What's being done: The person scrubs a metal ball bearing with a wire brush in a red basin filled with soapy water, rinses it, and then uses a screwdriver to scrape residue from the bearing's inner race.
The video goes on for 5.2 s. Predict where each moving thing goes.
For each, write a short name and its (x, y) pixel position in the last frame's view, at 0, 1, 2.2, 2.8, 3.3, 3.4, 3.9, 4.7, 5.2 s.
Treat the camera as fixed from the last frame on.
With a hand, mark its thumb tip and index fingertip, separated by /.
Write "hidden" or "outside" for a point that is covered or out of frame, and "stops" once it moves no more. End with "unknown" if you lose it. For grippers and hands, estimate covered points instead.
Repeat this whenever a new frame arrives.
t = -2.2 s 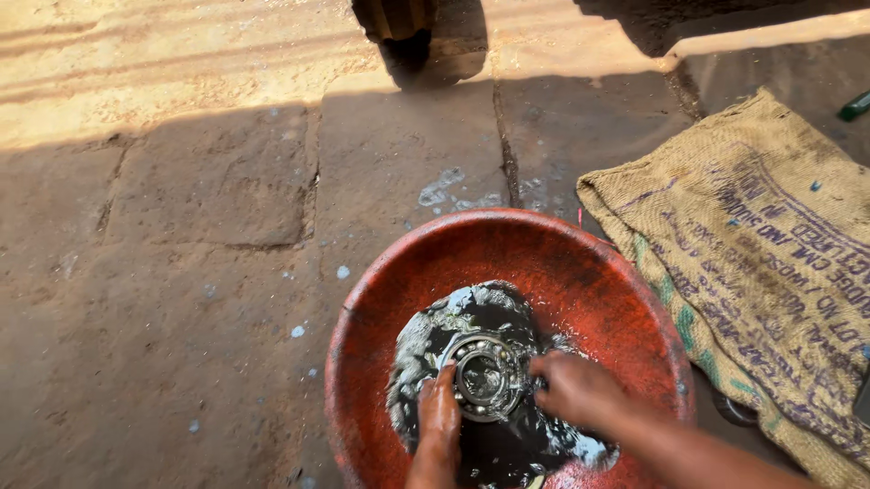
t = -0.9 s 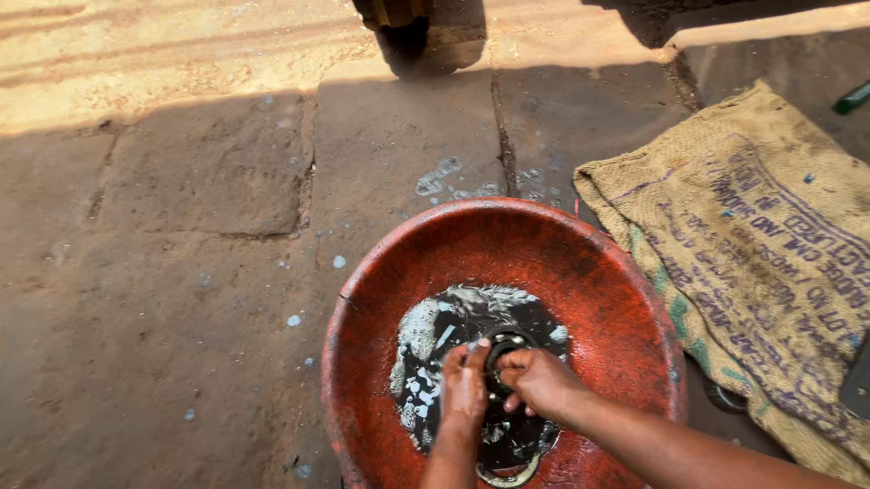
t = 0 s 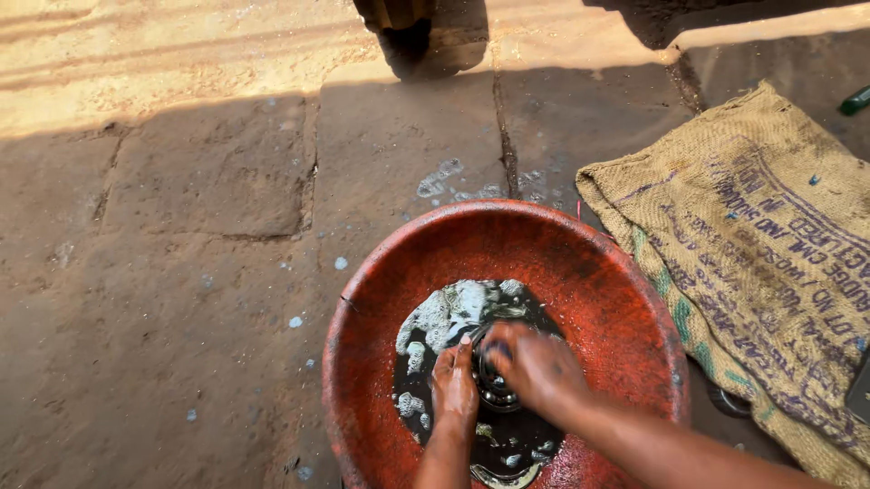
metal ball bearing: (495, 372) (485, 376) (484, 339) (486, 349) (485, 350) (485, 344) (484, 334) (472, 362) (478, 356)
small dark and pink scrubbing rag: (498, 352) (543, 319) (545, 329) (476, 315) (456, 286) (471, 288) (560, 319) hidden hidden
left hand: (463, 338)/(470, 356) (457, 333)/(453, 337) (466, 360)/(438, 347) (451, 349)/(448, 340) (456, 349)/(446, 342) (465, 350)/(442, 343) (516, 369)/(494, 338) (429, 327)/(462, 347) (446, 322)/(457, 338)
right hand: (490, 363)/(489, 347) (543, 327)/(543, 304) (519, 298)/(511, 323) (431, 282)/(463, 314) (420, 247)/(451, 297) (454, 238)/(469, 286) (539, 321)/(544, 323) (530, 375)/(529, 344) (534, 394)/(527, 356)

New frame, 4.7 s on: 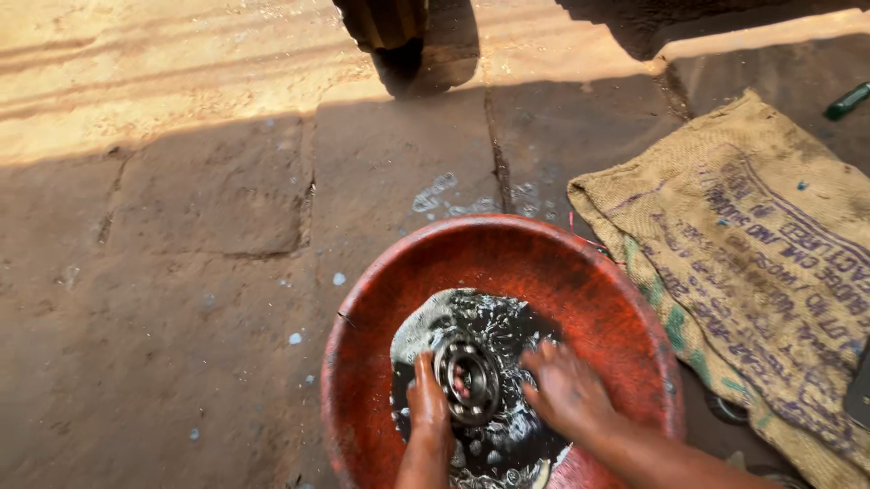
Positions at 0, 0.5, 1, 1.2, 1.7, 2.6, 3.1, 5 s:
metal ball bearing: (466, 382) (472, 376) (474, 382) (473, 381) (528, 427) (511, 414) (511, 386) hidden
small dark and pink scrubbing rag: hidden hidden hidden (526, 415) (599, 369) (541, 394) (530, 354) hidden
left hand: (423, 348)/(456, 367) (439, 343)/(451, 359) (447, 342)/(450, 352) (455, 347)/(442, 354) (484, 376)/(474, 379) (453, 348)/(498, 364) (461, 322)/(484, 341) (489, 242)/(498, 269)
right hand: (523, 394)/(522, 362) (529, 412)/(521, 374) (532, 421)/(518, 380) (521, 413)/(512, 405) (561, 394)/(551, 375) (541, 404)/(547, 366) (515, 361)/(522, 344) (510, 333)/(531, 338)

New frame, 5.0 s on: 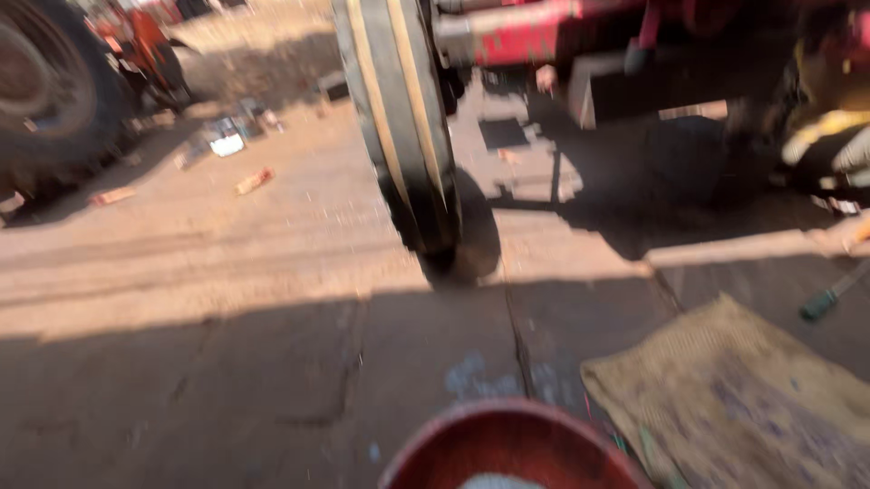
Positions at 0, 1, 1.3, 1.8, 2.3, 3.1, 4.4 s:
left hand: (507, 408)/(514, 430) (469, 465)/(494, 485) (458, 461)/(482, 486) (477, 456)/(495, 469) (451, 453)/(484, 469) (487, 458)/(512, 477) (475, 441)/(512, 424)
right hand: (527, 487)/outside (504, 483)/(508, 462) outside (500, 486)/(497, 471) (478, 485)/(482, 478) (520, 445)/(516, 456) outside

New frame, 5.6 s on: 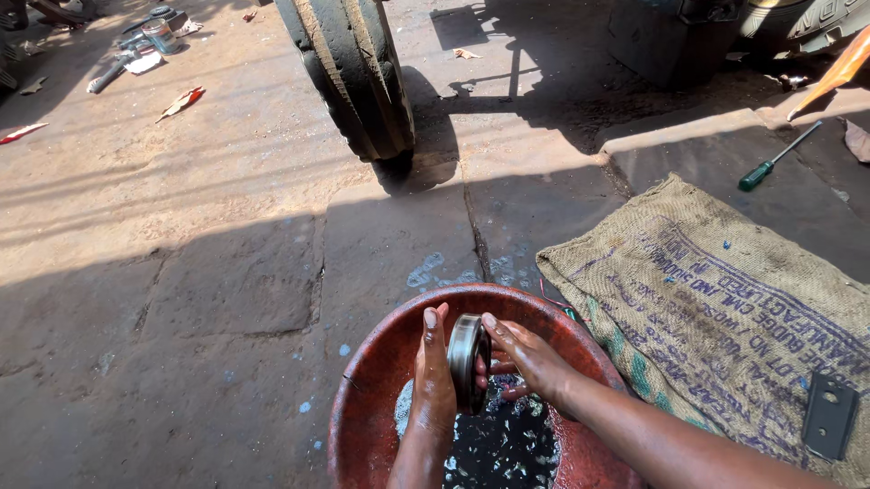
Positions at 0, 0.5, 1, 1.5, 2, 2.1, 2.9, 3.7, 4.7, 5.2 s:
metal ball bearing: (469, 363) (467, 368) (440, 374) (449, 357) (448, 362) (449, 357) (450, 369) (452, 372) stops
left hand: (428, 315)/(444, 309) (422, 322)/(450, 314) (398, 320)/(436, 314) (394, 310)/(430, 298) (403, 308)/(437, 301) (402, 308)/(436, 302) (398, 311)/(445, 307) (407, 315)/(443, 314) (410, 315)/(442, 315) (416, 315)/(441, 320)
right hand: (496, 321)/(490, 327) (460, 358)/(473, 316) (448, 440)/(443, 331) (478, 303)/(462, 323) (460, 306)/(450, 306) (458, 307)/(448, 307) (437, 406)/(451, 307) (483, 301)/(469, 322) (479, 306)/(468, 321) (452, 337)/(453, 332)

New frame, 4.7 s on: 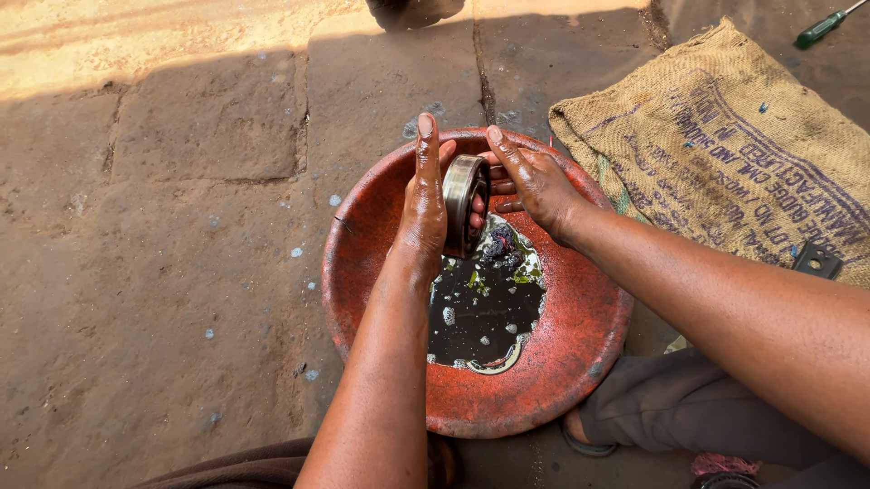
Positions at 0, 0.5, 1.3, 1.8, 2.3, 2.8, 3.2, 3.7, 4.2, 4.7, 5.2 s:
metal ball bearing: (465, 205) (465, 212) (472, 211) (468, 220) (472, 220) (465, 194) (490, 244) (452, 228) (467, 226) stops
left hand: (424, 126)/(454, 149) (430, 130)/(452, 156) (437, 136)/(475, 168) (420, 139)/(462, 154) (425, 132)/(457, 149) (390, 139)/(451, 142) (396, 163)/(474, 177) (402, 157)/(428, 173) (423, 141)/(458, 166) stops
right hand: (501, 133)/(481, 162) (467, 165)/(466, 168) (454, 222)/(462, 152) (500, 177)/(496, 190) (506, 149)/(487, 177) (501, 160)/(477, 205) (482, 193)/(491, 204) (500, 188)/(500, 173) (462, 260)/(479, 201) (521, 158)/(493, 200) (509, 157)/(484, 209)

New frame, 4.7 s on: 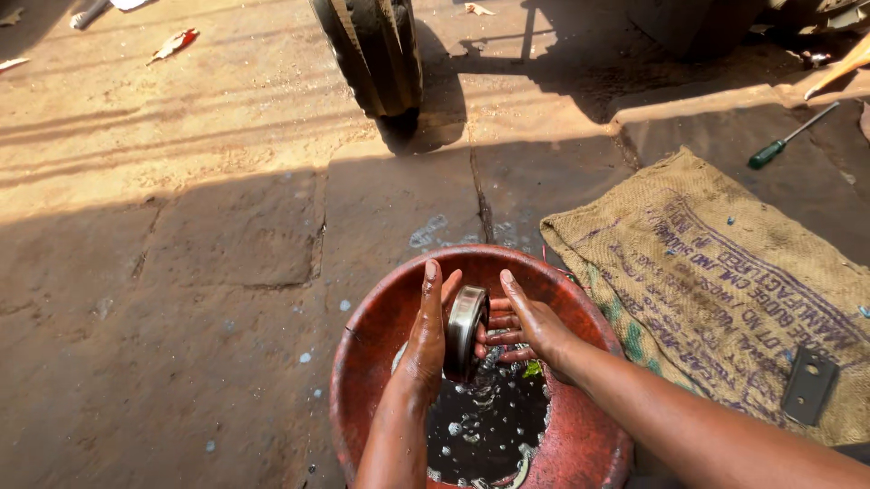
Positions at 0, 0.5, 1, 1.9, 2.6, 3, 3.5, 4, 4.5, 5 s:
metal ball bearing: (466, 333) (467, 337) (461, 331) (457, 336) (448, 329) (448, 330) (431, 365) (453, 381) (449, 368) (445, 356)
small dark and pink scrubbing rag: (502, 351) (502, 351) (502, 351) (502, 351) hidden hidden (472, 344) (423, 351) (425, 345) (490, 308)
left hand: (428, 269)/(461, 276) (429, 270)/(457, 279) (425, 272)/(454, 279) (426, 273)/(446, 284) (419, 272)/(454, 305) (422, 275)/(454, 303) (394, 308)/(437, 329) (426, 319)/(454, 326) (428, 315)/(450, 321) (427, 318)/(443, 336)
right hand: (509, 276)/(488, 309) (498, 276)/(480, 319) (498, 267)/(479, 289) (483, 310)/(484, 318) (506, 408)/(496, 389) (515, 424)/(499, 408) (453, 308)/(446, 329) (382, 349)/(401, 359) (388, 321)/(410, 355) (463, 317)/(474, 313)

